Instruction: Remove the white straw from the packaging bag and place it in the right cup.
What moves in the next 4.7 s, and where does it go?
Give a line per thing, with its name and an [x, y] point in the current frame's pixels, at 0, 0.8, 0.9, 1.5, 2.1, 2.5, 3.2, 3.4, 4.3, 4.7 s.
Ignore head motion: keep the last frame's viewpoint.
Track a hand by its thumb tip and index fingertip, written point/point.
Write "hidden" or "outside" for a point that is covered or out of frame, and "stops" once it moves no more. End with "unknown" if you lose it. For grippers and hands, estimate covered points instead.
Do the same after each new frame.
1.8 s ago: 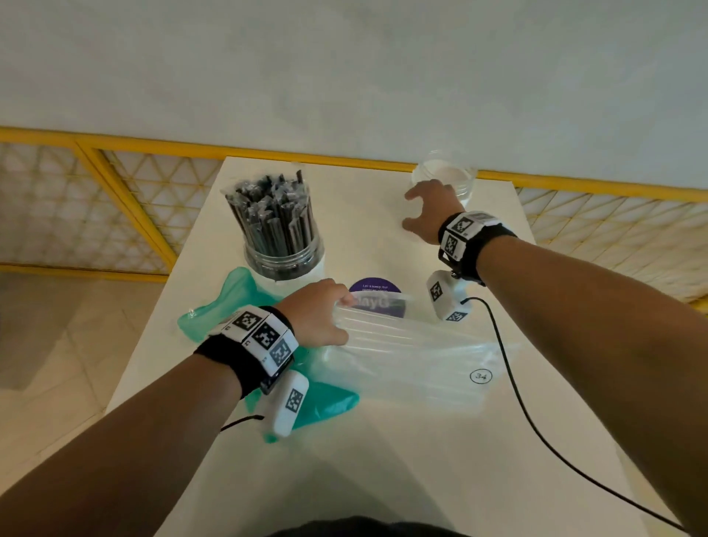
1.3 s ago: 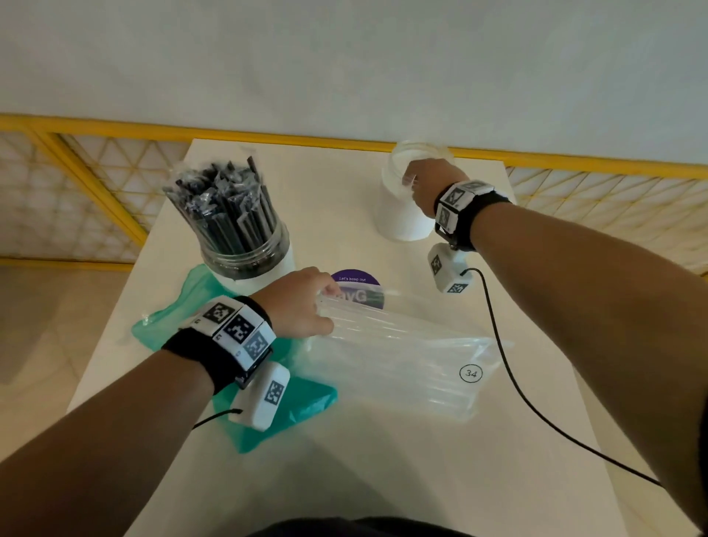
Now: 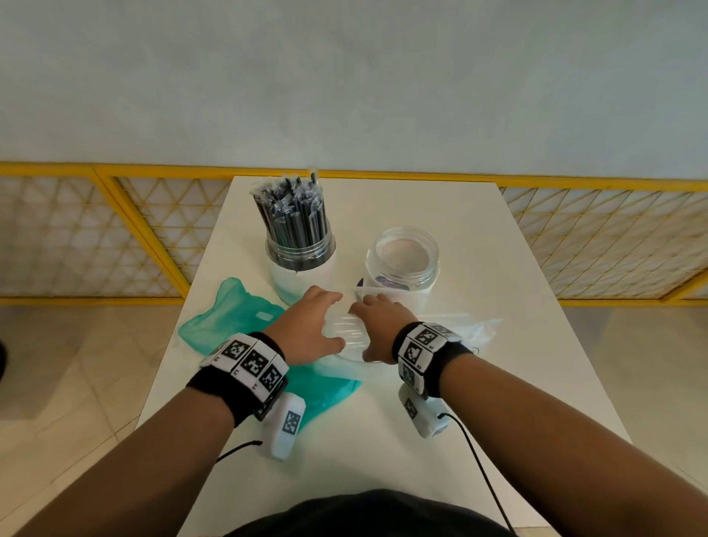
clear packaging bag: [409, 338] [398, 339] [399, 338] [390, 335] [385, 336] [397, 343] [388, 346] [390, 354] [403, 346] [397, 342]
bundle of white straws: hidden [436, 238] [446, 203] [407, 223] [392, 243] [392, 243] [392, 243] [392, 243] [392, 243] hidden
bundle of white straws: hidden hidden hidden hidden hidden hidden [372, 309] [394, 263] [432, 200] [409, 223]
left hand: [347, 342]/[341, 292] [345, 320]/[341, 280] [347, 320]/[342, 279] [345, 319]/[339, 280] [342, 325]/[337, 290] [340, 356]/[339, 303] [334, 345]/[334, 299] [340, 335]/[339, 293] [352, 326]/[350, 284] [348, 325]/[347, 285]
right hand: [362, 355]/[350, 308] [407, 225]/[423, 215] [419, 188]/[439, 177] [394, 219]/[411, 207] [398, 268]/[444, 224] [355, 370]/[349, 311] [367, 325]/[365, 291] [377, 282]/[389, 259] [414, 173]/[430, 171] [393, 217]/[413, 208]

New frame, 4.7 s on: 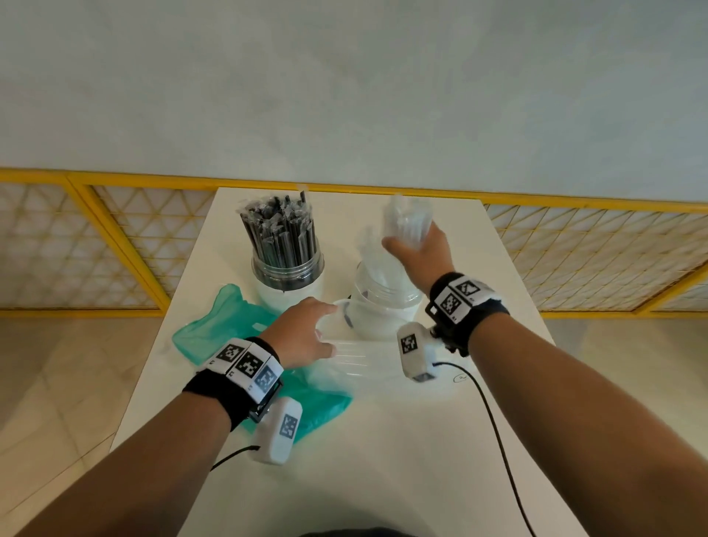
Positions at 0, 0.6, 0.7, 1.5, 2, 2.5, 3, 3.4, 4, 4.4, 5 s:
clear packaging bag: [387, 365] [390, 368] [390, 371] [387, 373] [407, 362] [379, 363] [395, 360] [395, 359] [390, 356] [384, 360] [385, 362]
bundle of white straws: [400, 244] [400, 246] [390, 255] hidden hidden hidden hidden hidden hidden hidden hidden
bundle of white straws: hidden hidden hidden hidden hidden [382, 290] [426, 209] [424, 192] [394, 241] hidden hidden
left hand: [338, 348]/[336, 305] [332, 367]/[335, 314] [333, 366]/[336, 314] [341, 364]/[342, 310] [343, 366]/[343, 322] [332, 342]/[337, 311] [336, 333]/[339, 302] [335, 331]/[340, 299] [335, 327]/[340, 297] [334, 328]/[339, 299] [329, 333]/[337, 305]
right hand: [385, 237]/[403, 228] [399, 252]/[422, 215] [396, 271]/[409, 241] [376, 259]/[374, 227] [351, 386]/[340, 344] [366, 303]/[374, 290] [411, 182]/[418, 166] [412, 152]/[423, 139] [366, 248]/[397, 218] [373, 217]/[384, 181] [360, 269]/[360, 231]

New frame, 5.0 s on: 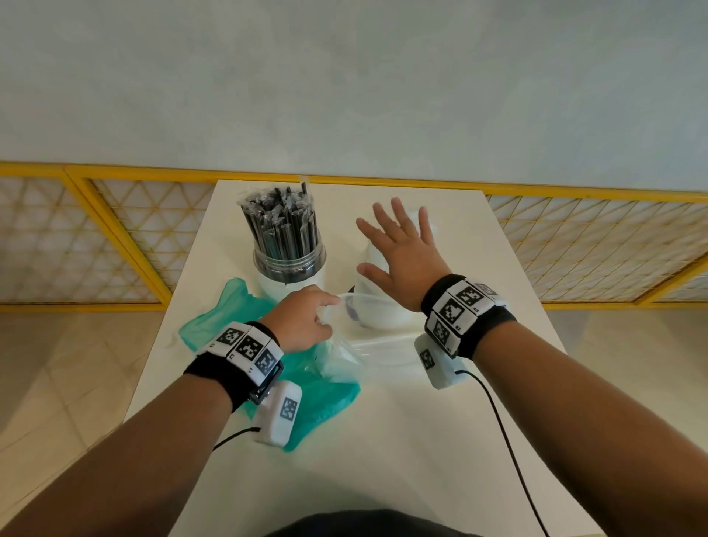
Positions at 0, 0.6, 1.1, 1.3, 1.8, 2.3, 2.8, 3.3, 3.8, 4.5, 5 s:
clear packaging bag: [387, 353] [404, 351] [384, 357] [389, 363] [400, 359] [399, 358] [397, 356] [402, 354] stops
bundle of white straws: hidden hidden [376, 300] [412, 248] [435, 170] [422, 192] [400, 228] [430, 196] [432, 197] [426, 219] [416, 231]
left hand: [332, 325]/[339, 297] [338, 353]/[349, 319] [327, 327]/[333, 299] [333, 326]/[339, 297] [337, 324]/[342, 294] [339, 322]/[345, 291] stops
right hand: [362, 260]/[362, 222] [354, 382]/[345, 338] [373, 312]/[377, 271] [383, 240]/[394, 216] [417, 151]/[436, 123] [404, 174]/[420, 143] [381, 231]/[396, 225] [405, 169]/[442, 173] [412, 172]/[445, 179] [419, 180]/[425, 198] [396, 213]/[411, 209]

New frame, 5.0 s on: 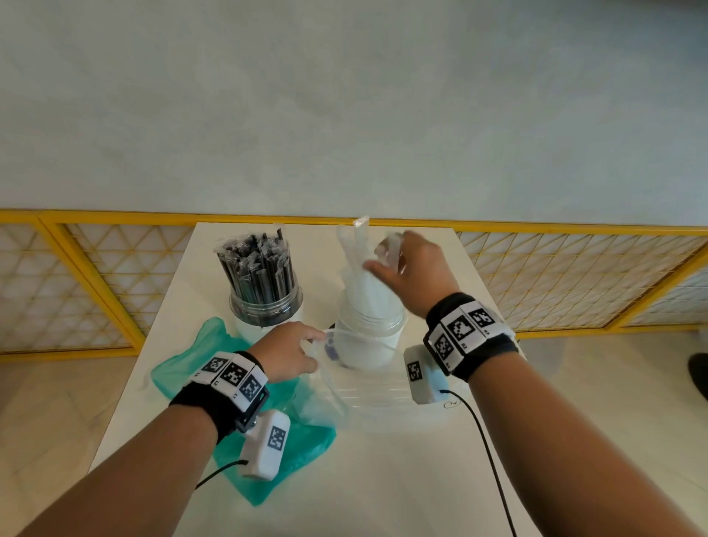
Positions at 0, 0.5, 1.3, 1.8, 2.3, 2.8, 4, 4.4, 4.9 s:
clear packaging bag: [379, 397] [371, 398] [371, 399] [392, 391] [396, 393] [331, 378] [392, 445] stops
bundle of white straws: hidden hidden hidden hidden hidden [354, 332] [402, 236] [403, 231] [390, 258]
left hand: [318, 364]/[326, 332] [318, 363]/[326, 332] [312, 369]/[320, 339] [306, 392]/[324, 359] [316, 406]/[333, 370] [303, 348]/[318, 333] [384, 326]/[360, 271] [387, 330]/[373, 282] [388, 331]/[367, 288]
right hand: [366, 259]/[380, 254] [320, 269]/[344, 201] [357, 304]/[360, 265] [359, 411]/[339, 387] [350, 428]/[337, 402] [348, 366]/[351, 337] [372, 252]/[375, 238] [375, 238]/[379, 227] [369, 269]/[390, 234]

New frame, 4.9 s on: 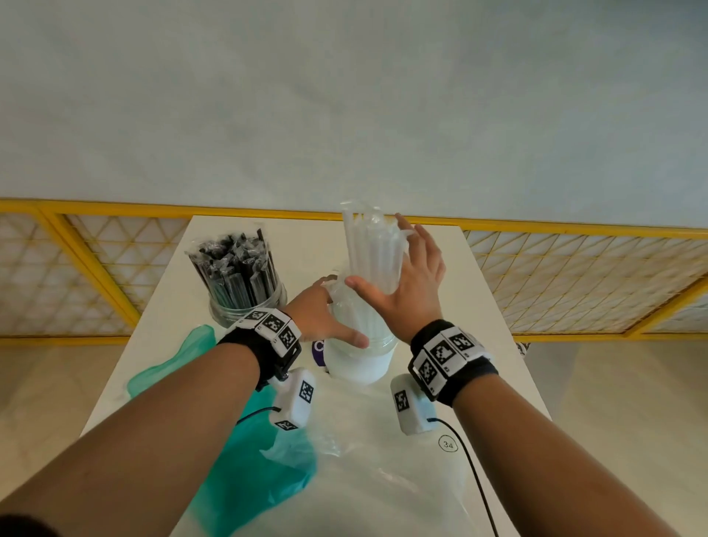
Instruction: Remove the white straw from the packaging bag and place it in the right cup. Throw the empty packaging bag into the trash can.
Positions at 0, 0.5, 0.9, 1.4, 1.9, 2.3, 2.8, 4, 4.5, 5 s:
clear packaging bag: [378, 460] [378, 460] [378, 460] [378, 460] [378, 460] [378, 460] [378, 460] [103, 378] hidden hidden
teal plastic bag: [246, 448] [246, 448] [246, 448] [246, 448] [246, 448] [246, 448] [246, 448] [35, 483] hidden hidden
bundle of white straws: [373, 266] [343, 278] [370, 291] [359, 281] hidden hidden hidden hidden hidden hidden
left hand: [370, 344]/[354, 294] [359, 349]/[318, 283] [357, 349]/[320, 284] [365, 339]/[318, 277] [354, 351]/[318, 285] [354, 349]/[318, 269] [356, 353]/[321, 269] [51, 516]/[85, 445] unknown
right hand: [348, 278]/[376, 239] [308, 241]/[323, 181] [366, 238]/[363, 225] [342, 215]/[359, 229] [337, 262]/[333, 248] [333, 289]/[327, 258] [329, 293]/[324, 265] [32, 495]/[65, 446] unknown

